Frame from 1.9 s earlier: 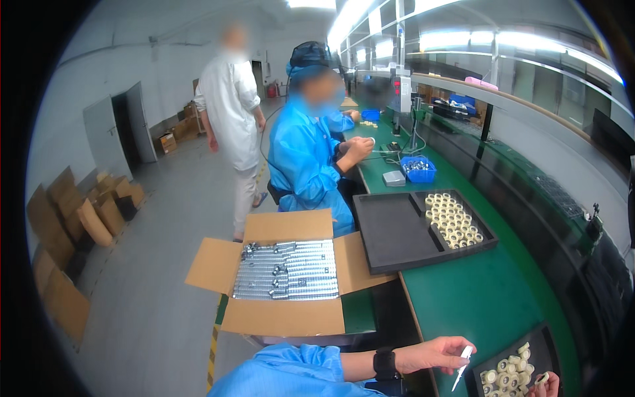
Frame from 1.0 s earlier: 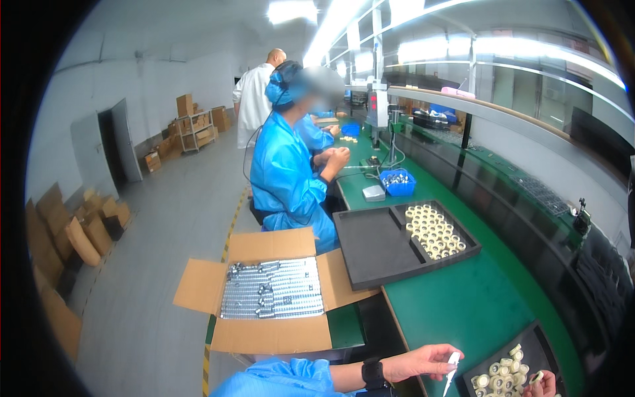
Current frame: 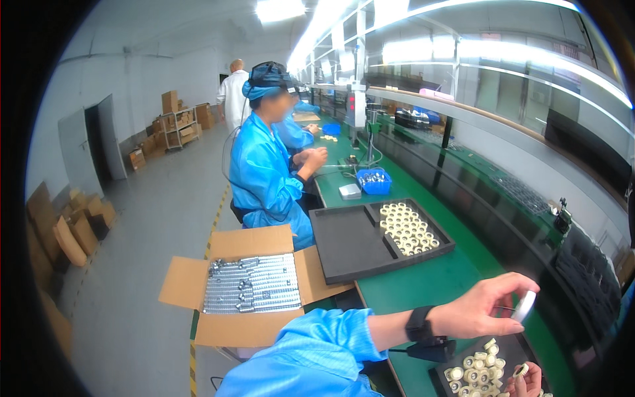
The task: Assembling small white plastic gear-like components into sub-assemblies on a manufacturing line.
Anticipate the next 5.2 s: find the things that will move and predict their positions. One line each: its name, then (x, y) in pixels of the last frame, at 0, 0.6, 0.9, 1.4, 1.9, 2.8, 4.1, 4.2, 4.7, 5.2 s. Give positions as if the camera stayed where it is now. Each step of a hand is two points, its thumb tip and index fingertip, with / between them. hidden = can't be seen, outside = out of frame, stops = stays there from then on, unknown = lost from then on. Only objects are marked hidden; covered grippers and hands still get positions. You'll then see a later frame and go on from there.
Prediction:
white plastic lever with wire: (523, 307) (521, 362) (505, 375) (499, 383) (489, 391) (560, 260) (553, 273) stops
cream plastic gear: (522, 371) (533, 364) (519, 368) (513, 373) (506, 377) hidden hidden hidden hidden hidden
left hand: (515, 329)/(534, 287) (522, 352)/(522, 365) (513, 360)/(511, 372) (512, 363)/(509, 375) (505, 373)/(505, 380) (537, 253)/(536, 253) (435, 238)/(430, 230) stops
right hand: (518, 377)/(526, 362) (536, 368)/(536, 357) (515, 374)/(525, 361) (507, 381)/(517, 368) (497, 386)/(512, 373) (502, 382)/(519, 365) (507, 382)/(516, 367) stops

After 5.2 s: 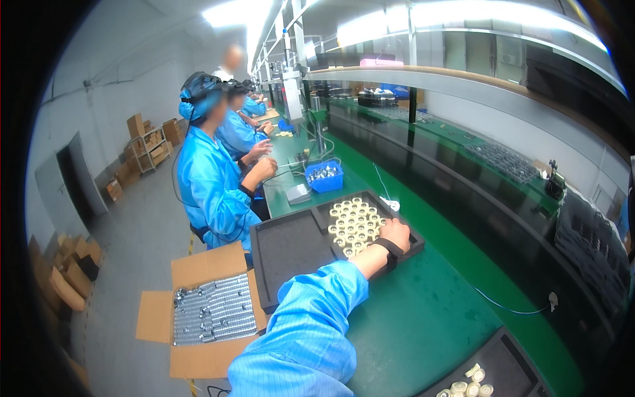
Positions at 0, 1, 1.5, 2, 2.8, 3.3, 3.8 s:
white plastic lever with wire: (391, 204) (391, 204) (388, 203) (386, 202) (443, 202) (542, 326) (523, 367)
left hand: (403, 240)/(398, 233) (498, 284)/(494, 274) (401, 215)/(397, 205) (406, 212)/(402, 204) (442, 207)/(439, 195) (538, 289)/(551, 296) (525, 334)/(533, 361)
right hand: outside outside outside outside outside outside/(514, 393) outside/(504, 388)

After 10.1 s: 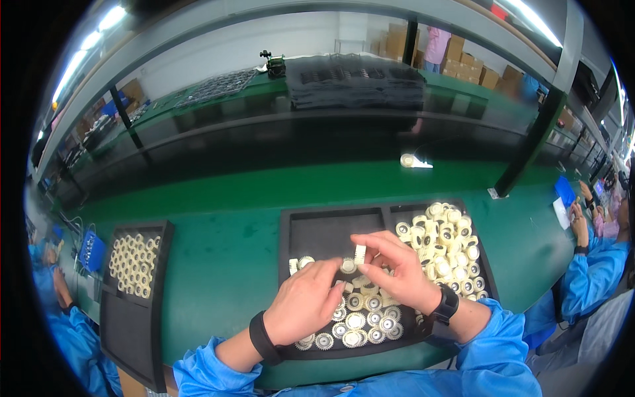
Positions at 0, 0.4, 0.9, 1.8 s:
cream plastic gear: (360, 254) (346, 282) (348, 284) (350, 288)
left hand: (343, 289)/(338, 265) (345, 281)/(351, 261) (332, 286)/(338, 271) (347, 281)/(353, 262)
right hand: (364, 267)/(357, 237) (352, 290)/(346, 268) (346, 297)/(344, 282) (353, 300)/(348, 268)

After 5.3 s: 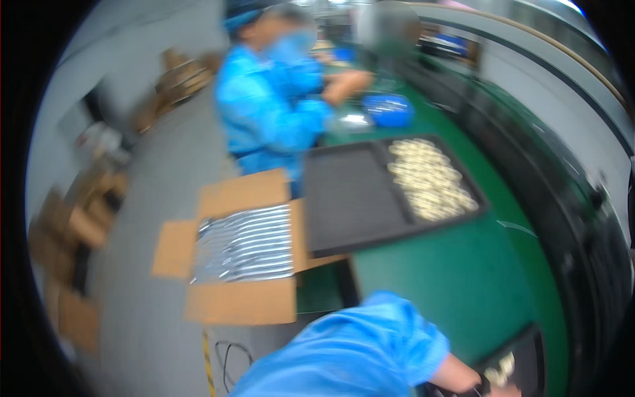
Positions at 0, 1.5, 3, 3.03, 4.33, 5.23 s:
white plastic lever with wire: hidden hidden (588, 345) (588, 344) (575, 320) (581, 348)
left hand: outside outside (558, 320)/(560, 308) (559, 316)/(559, 306) (568, 328)/(576, 307) (556, 396)/(557, 391)

